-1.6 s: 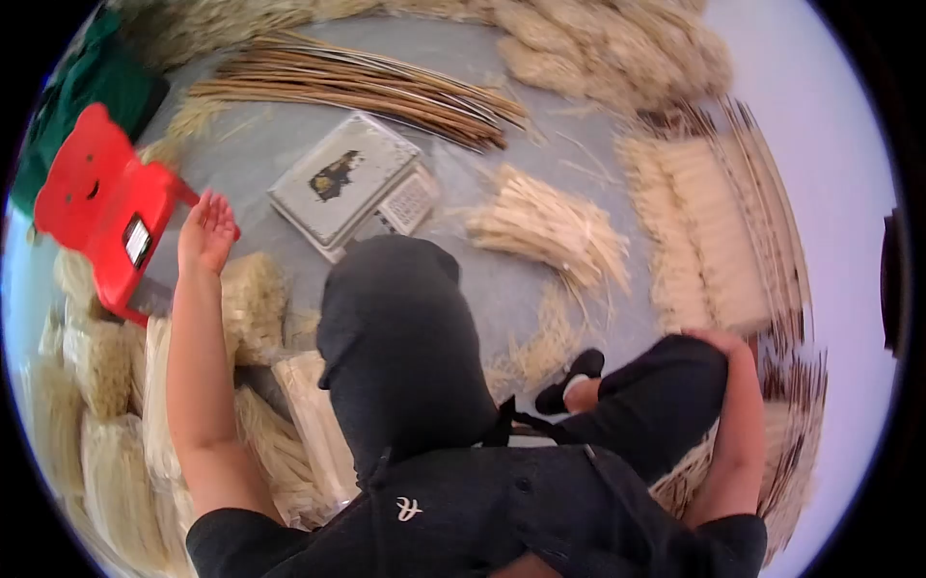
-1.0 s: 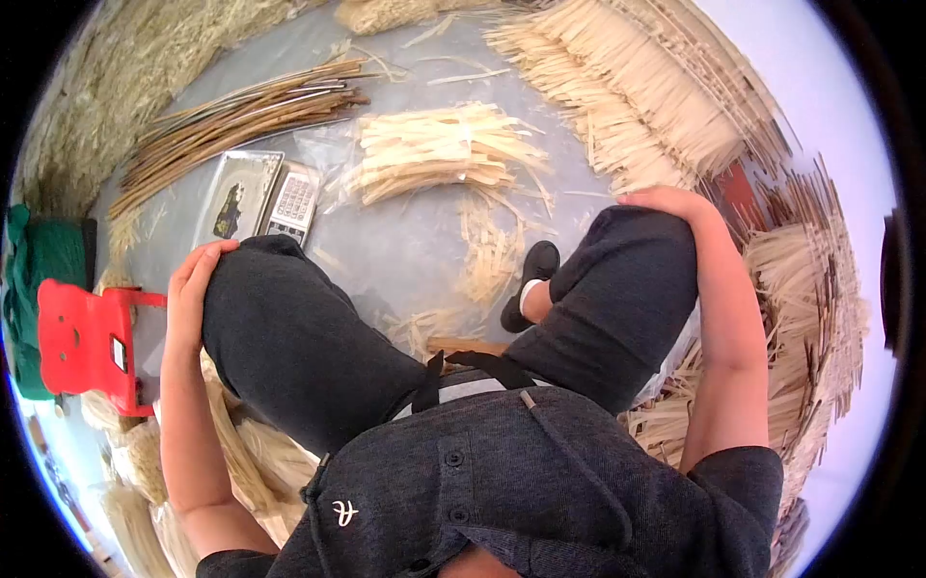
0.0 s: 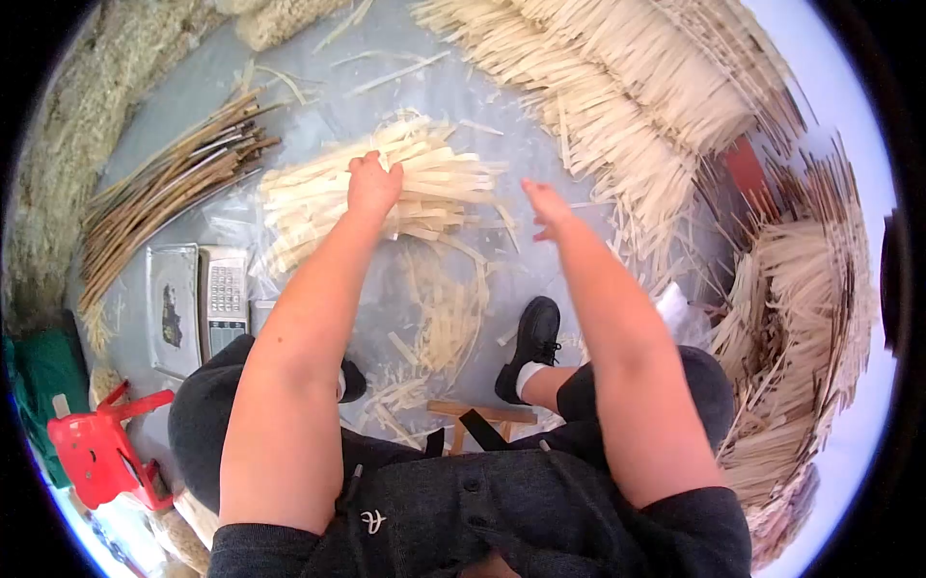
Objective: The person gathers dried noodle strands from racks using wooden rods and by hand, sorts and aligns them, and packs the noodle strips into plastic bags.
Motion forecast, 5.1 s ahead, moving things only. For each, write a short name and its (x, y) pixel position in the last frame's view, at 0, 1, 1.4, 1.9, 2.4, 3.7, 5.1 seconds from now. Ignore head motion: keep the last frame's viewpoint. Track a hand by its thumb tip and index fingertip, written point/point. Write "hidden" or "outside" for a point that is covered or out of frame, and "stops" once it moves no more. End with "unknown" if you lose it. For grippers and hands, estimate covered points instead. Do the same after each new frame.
clear plastic bag of noodles: (369, 191) (405, 222) (397, 221) (392, 223) (391, 225) (400, 212) (447, 196)
left hand: (399, 168)/(378, 154) (373, 186)/(380, 180) (254, 268)/(257, 273) (320, 249)/(323, 255) (252, 240)/(252, 247) (330, 184)/(324, 192) (513, 194)/(499, 164)
right hand: (519, 180)/(535, 187) (517, 166)/(527, 168) (546, 170)/(549, 181) (475, 170)/(486, 168) (528, 171)/(528, 179) (480, 155)/(482, 155) (676, 267)/(672, 257)

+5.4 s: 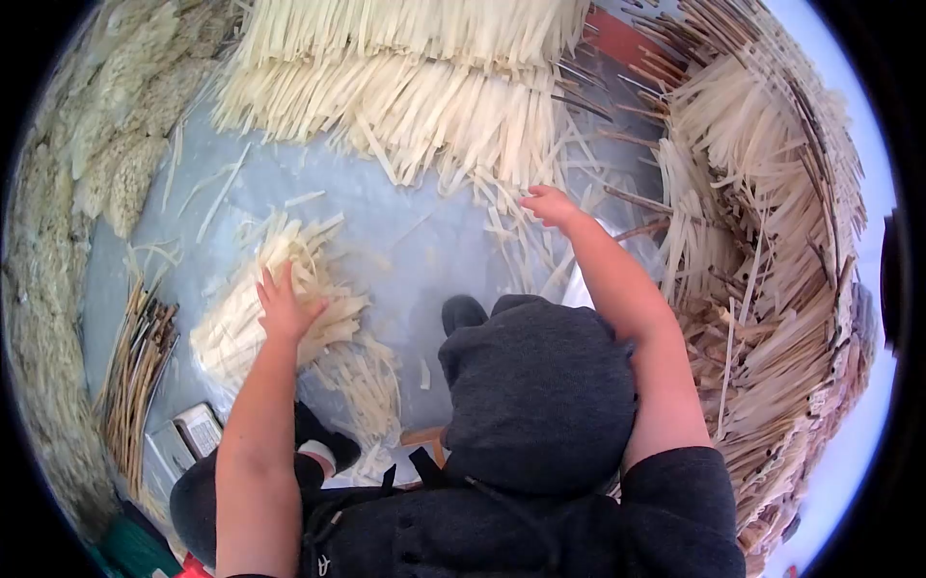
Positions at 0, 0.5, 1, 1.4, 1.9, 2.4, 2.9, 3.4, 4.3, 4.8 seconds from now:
clear plastic bag of noodles: (272, 308) (266, 304) (268, 304) (255, 330) stops
dark wooden rod: hidden (440, 87) (434, 108) (419, 127) (397, 157) (358, 198) (316, 175) (329, 181) (343, 213) (308, 175)
large bunch of dried noodle strips: hidden (424, 121) (415, 149) (402, 167) (377, 192) (326, 220) (345, 214) (337, 203) (368, 223) (317, 216)
left hand: (320, 306)/(287, 263) (314, 303)/(285, 258) (313, 305)/(284, 258) (314, 236)/(285, 201) (387, 168)/(402, 157) (366, 210)/(372, 205) (336, 184)/(341, 167) (177, 200)/(177, 181) (256, 232)/(259, 207) (149, 190)/(154, 168)
right hand: (519, 202)/(530, 190) (490, 150)/(499, 154) (463, 203)/(478, 218) (478, 167)/(490, 176) (491, 222)/(498, 222) (491, 236)/(505, 227) (510, 182)/(535, 174) (525, 196)/(541, 191) (444, 201)/(461, 178) (440, 178)/(436, 171)

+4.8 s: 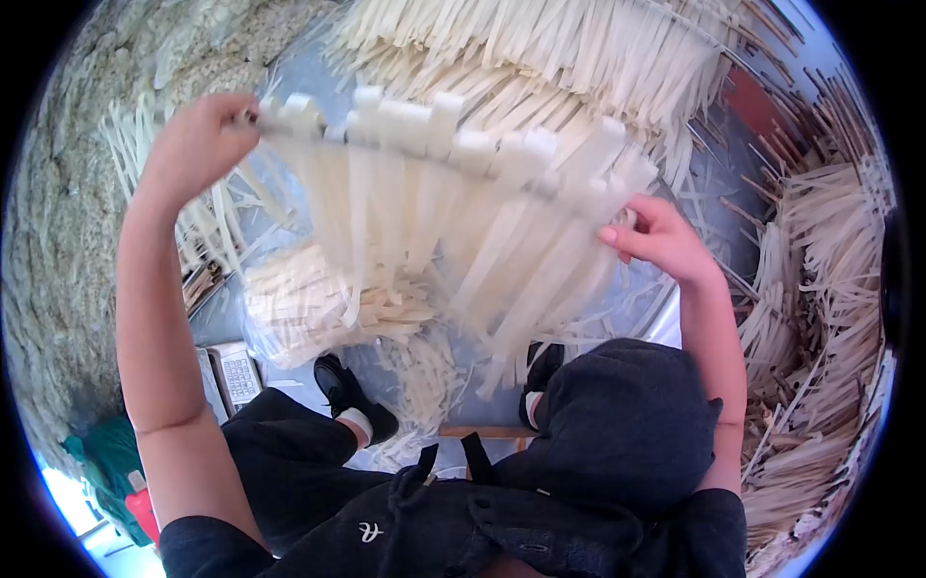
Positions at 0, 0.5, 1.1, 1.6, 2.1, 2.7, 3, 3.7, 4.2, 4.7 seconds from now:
dark wooden rod: (441, 162) (475, 141) (513, 186) (642, 313) (640, 305) (748, 398) (694, 383) (811, 407) (339, 229) (196, 291)
large bunch of dried noodle strips: (441, 210) (454, 193) (454, 193) (457, 200) (436, 200) (440, 206) (438, 204) (450, 196) (470, 227) (470, 227)
left hand: (249, 134)/(258, 108) (501, 202)/(513, 174) (559, 229)/(563, 210) (546, 236)/(546, 218) (508, 222)/(529, 197) (513, 221)/(529, 208) (501, 212)/(510, 199) (503, 234)/(496, 202) (285, 202)/(338, 191) (177, 291)/(181, 292)
right hand: (603, 230)/(594, 215) (585, 236)/(584, 229) (663, 341)/(656, 328) (741, 470)/(733, 451) (661, 349)/(668, 332) (796, 516)/(792, 504) (701, 420)/(713, 384) unknown

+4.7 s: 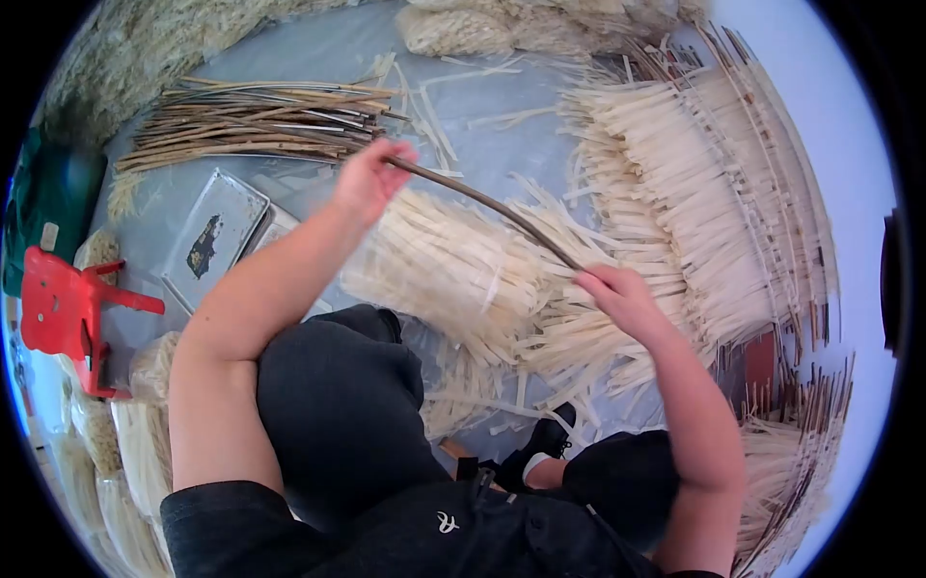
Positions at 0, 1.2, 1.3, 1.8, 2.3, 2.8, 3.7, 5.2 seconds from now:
large bunch of dried noodle strips: (593, 311) (593, 311) (593, 311) (591, 313) (608, 321) (691, 324) (559, 350) (699, 392)
left hand: (378, 142)/(383, 149) (558, 202)/(550, 178) (587, 232)/(590, 199) (591, 277)/(592, 238) (613, 320)/(608, 300) (711, 327)/(698, 305) (578, 342)/(562, 324) (763, 300)/(744, 275)
right hand: (580, 279)/(579, 283) (642, 361)/(635, 369) (622, 367)/(617, 377) (608, 337)/(604, 349) (621, 328)/(602, 321) (710, 335)/(699, 324) (599, 285)/(596, 271) (682, 382)/(751, 299)

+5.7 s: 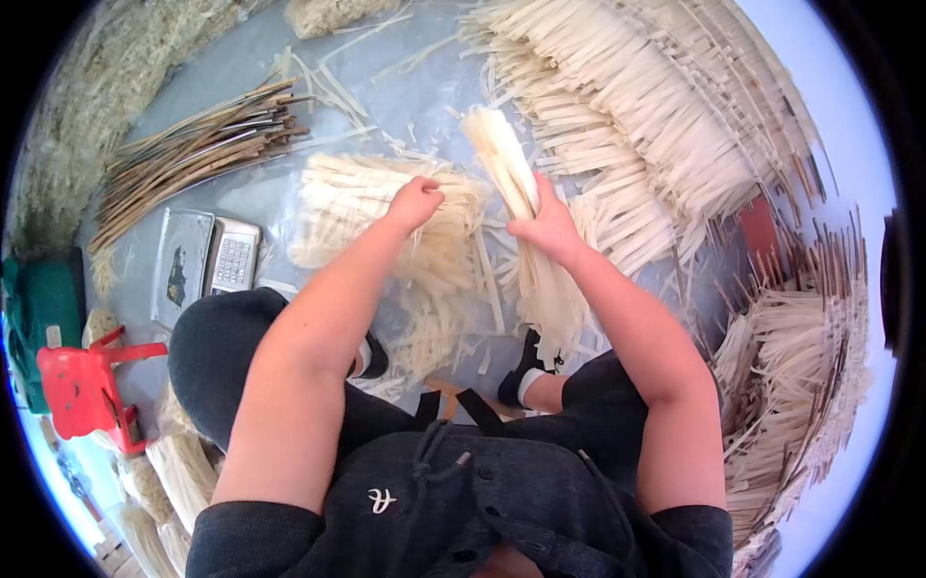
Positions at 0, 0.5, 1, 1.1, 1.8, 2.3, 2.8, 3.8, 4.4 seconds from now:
clear plastic bag of noodles: (383, 212) (380, 211) (373, 206) (370, 207) (367, 203) (393, 213) (392, 209) (403, 207) (374, 208)
large bunch of dried noodle strips: (532, 217) (478, 231) (473, 214) (458, 213) (391, 191) hidden hidden hidden hidden
small bunch of dried noodle strips: hidden hidden hidden hidden (558, 233) (558, 233) (558, 233) (558, 233) (563, 262)
left hand: (455, 201)/(446, 191) (398, 194)/(399, 189) (427, 198)/(420, 188) (432, 200)/(424, 191) (449, 202)/(446, 198) (295, 176)/(299, 181) (306, 166)/(320, 180) (349, 146)/(338, 149) (514, 204)/(524, 199)
right hand: (511, 225)/(534, 174) (490, 256)/(479, 204) (468, 233)/(450, 191) (452, 228)/(444, 189) (474, 181)/(482, 199) (492, 197)/(495, 213) (483, 189)/(473, 207) (451, 206)/(479, 175) (566, 256)/(593, 250)

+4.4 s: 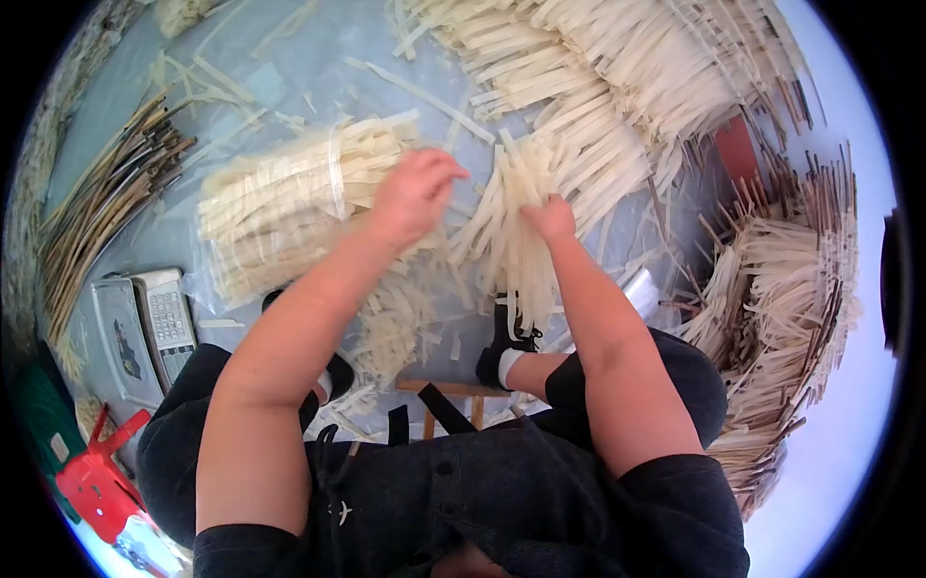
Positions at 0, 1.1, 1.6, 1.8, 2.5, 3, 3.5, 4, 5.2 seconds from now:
clear plastic bag of noodles: (301, 205) (301, 205) (301, 205) (301, 205) (293, 214) (278, 222) (275, 227) (275, 230) (288, 230)
small bunch of dried noodle strips: (524, 224) (634, 435) (464, 501) (432, 400) (391, 228) (404, 223) (408, 179) (393, 223) hidden
left hand: (447, 184)/(460, 175) (640, 349)/(641, 288) (363, 319)/(348, 219) (295, 242)/(325, 191) (334, 227)/(329, 218) (305, 196)/(302, 210) (353, 224)/(338, 215) (354, 223)/(342, 214) (200, 190)/(200, 184)
right hand: (525, 213)/(558, 199) (703, 188)/(611, 156) (420, 445)/(418, 285) (436, 356)/(438, 251) (424, 244)/(416, 210) (437, 213)/(420, 194) (433, 168)/(419, 158) (399, 214)/(387, 199) (454, 144)/(464, 136)

